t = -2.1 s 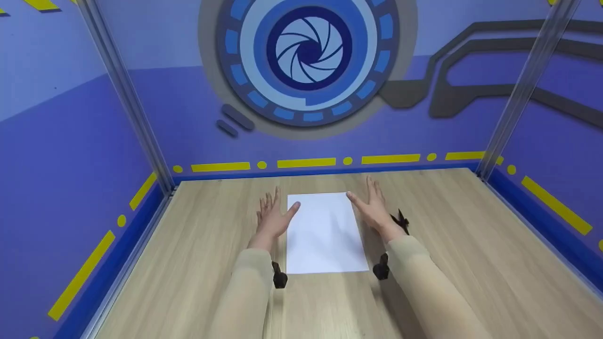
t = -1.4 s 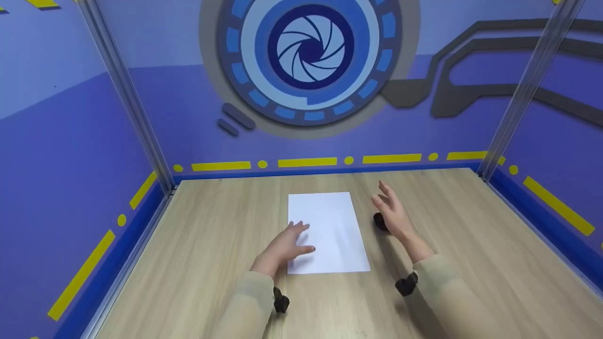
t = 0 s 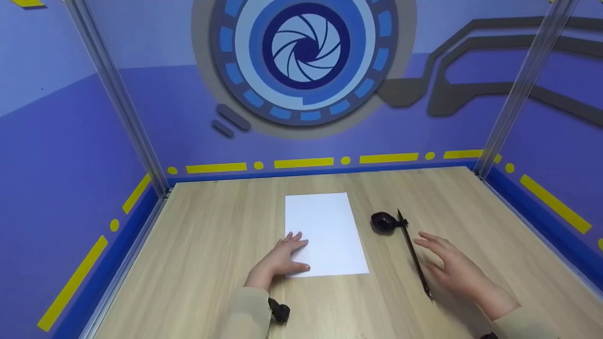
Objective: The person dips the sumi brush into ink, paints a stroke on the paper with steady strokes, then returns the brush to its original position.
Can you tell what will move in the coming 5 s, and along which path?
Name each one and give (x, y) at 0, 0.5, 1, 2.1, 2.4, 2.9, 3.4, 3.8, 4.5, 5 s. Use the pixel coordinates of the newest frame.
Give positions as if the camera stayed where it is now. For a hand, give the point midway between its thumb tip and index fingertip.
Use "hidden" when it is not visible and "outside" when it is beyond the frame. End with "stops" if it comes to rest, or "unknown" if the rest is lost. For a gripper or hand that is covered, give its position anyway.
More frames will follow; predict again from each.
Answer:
long dark sumi brush: (415, 254) (415, 254) (415, 253) (408, 240) (403, 232) (403, 204) (416, 190) (422, 194) (425, 203) (423, 200)
right hand: (422, 254) (418, 257) (415, 258) (414, 249) (408, 238) (409, 214) (430, 191) (437, 194) (437, 206) (433, 202)

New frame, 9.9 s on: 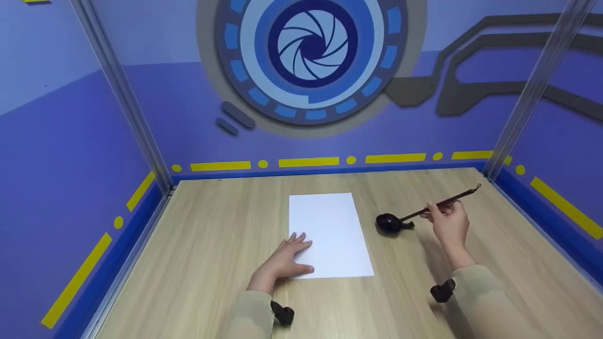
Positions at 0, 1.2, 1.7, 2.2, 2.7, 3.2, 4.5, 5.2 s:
long dark sumi brush: (434, 205) (436, 205) (437, 208) (439, 204) (440, 207) (438, 195) (357, 187) (343, 201)
right hand: (435, 205) (438, 204) (439, 208) (446, 202) (445, 204) (445, 192) (364, 186) (348, 199)

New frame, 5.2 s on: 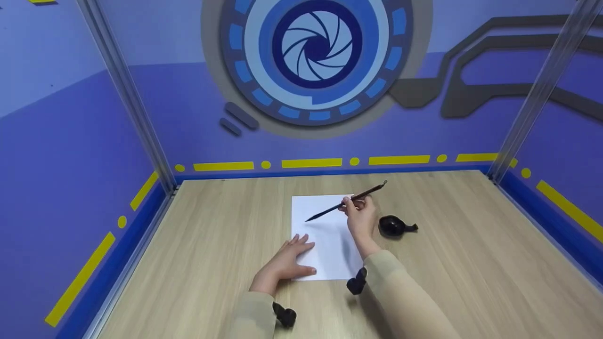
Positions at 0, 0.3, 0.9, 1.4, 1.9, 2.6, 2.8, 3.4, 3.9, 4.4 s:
long dark sumi brush: (346, 202) (344, 204) (341, 206) (344, 205) (351, 205) (360, 203) (363, 204) (371, 202) (380, 201) (382, 200)
right hand: (351, 201) (348, 204) (345, 205) (348, 205) (354, 205) (363, 204) (366, 204) (375, 203) (381, 202) (385, 201)

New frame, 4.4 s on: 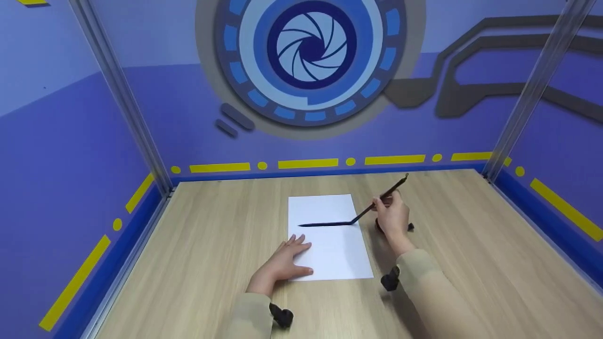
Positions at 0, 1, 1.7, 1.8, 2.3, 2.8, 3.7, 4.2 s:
long dark sumi brush: (378, 200) (395, 186) (419, 181) (424, 183) (431, 197) (423, 223) (414, 250) (414, 252)
right hand: (380, 201) (398, 185) (421, 180) (423, 183) (425, 201) (421, 226) (416, 259) (415, 262)

